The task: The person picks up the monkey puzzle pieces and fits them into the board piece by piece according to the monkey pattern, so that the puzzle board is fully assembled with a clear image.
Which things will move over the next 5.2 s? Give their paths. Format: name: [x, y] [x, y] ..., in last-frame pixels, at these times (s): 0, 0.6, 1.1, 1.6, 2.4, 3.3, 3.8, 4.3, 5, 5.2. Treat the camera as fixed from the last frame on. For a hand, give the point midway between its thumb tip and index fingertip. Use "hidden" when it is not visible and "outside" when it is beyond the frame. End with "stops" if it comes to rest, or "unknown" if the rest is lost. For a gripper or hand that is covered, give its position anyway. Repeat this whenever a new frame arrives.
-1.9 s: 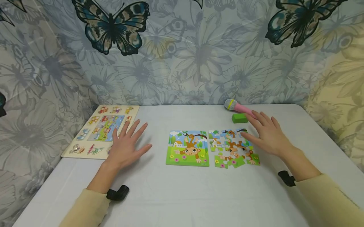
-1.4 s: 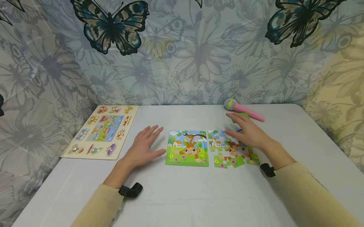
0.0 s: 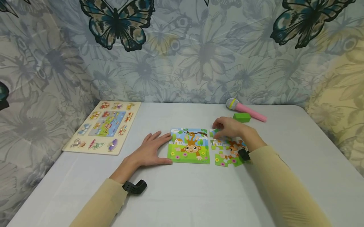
corner puzzle piece with white cloud: [214, 133] [215, 132] [216, 132] [210, 128] [177, 133] stops
right hand: [218, 133] [220, 132] [221, 129] [215, 126] [188, 131] [185, 134] [184, 138] stops

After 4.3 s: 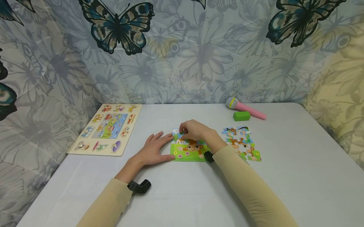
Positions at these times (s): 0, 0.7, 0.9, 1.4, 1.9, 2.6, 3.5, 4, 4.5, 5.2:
edge puzzle piece with branch and monkey tail: [230, 131] [230, 131] [230, 131] [230, 131] [230, 131] [229, 131] [228, 130] [213, 129] [196, 132] [189, 133]
right hand: [185, 137] [184, 137] [184, 137] [205, 127] [228, 126] [235, 131] [236, 127] [221, 125] [204, 128] [196, 131]

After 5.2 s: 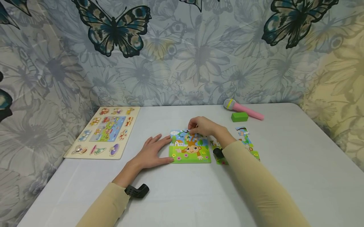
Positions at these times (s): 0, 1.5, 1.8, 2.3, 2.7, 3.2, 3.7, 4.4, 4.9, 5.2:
right hand: [194, 132] [193, 139] [193, 140] [191, 140] [190, 138] [189, 140] [188, 140] [199, 133] [215, 128] [227, 126]

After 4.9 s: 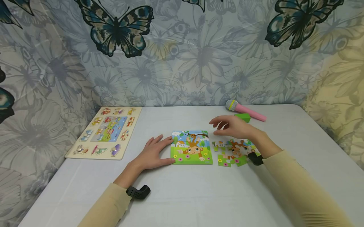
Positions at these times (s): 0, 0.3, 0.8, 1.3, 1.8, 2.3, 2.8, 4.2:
corner puzzle piece with sky and branch end: [245, 132] [245, 132] [245, 132] [245, 132] [245, 131] [244, 129] [220, 129] [202, 135]
right hand: [217, 129] [229, 127] [244, 130] [249, 132] [251, 131] [248, 126] [224, 127] [204, 136]

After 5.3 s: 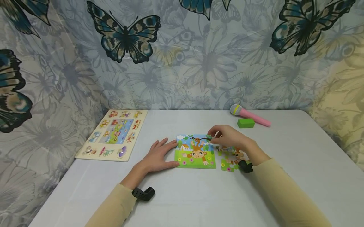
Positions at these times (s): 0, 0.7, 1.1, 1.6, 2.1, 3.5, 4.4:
edge puzzle piece with white house and fence: [222, 150] [222, 150] [222, 150] [223, 150] [223, 148] [184, 147] [182, 149]
right hand: [215, 139] [228, 145] [229, 151] [230, 148] [232, 145] [193, 147] [191, 150]

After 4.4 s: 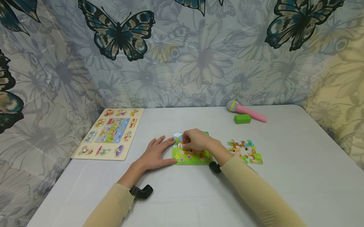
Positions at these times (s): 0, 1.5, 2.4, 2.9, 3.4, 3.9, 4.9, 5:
puzzle piece with monkey face: [235, 147] [235, 147] [235, 147] [235, 146] [235, 146] [210, 146] [193, 147] [193, 147]
right hand: [188, 147] [211, 135] [237, 144] [238, 145] [238, 139] [216, 138] [195, 141] [194, 141]

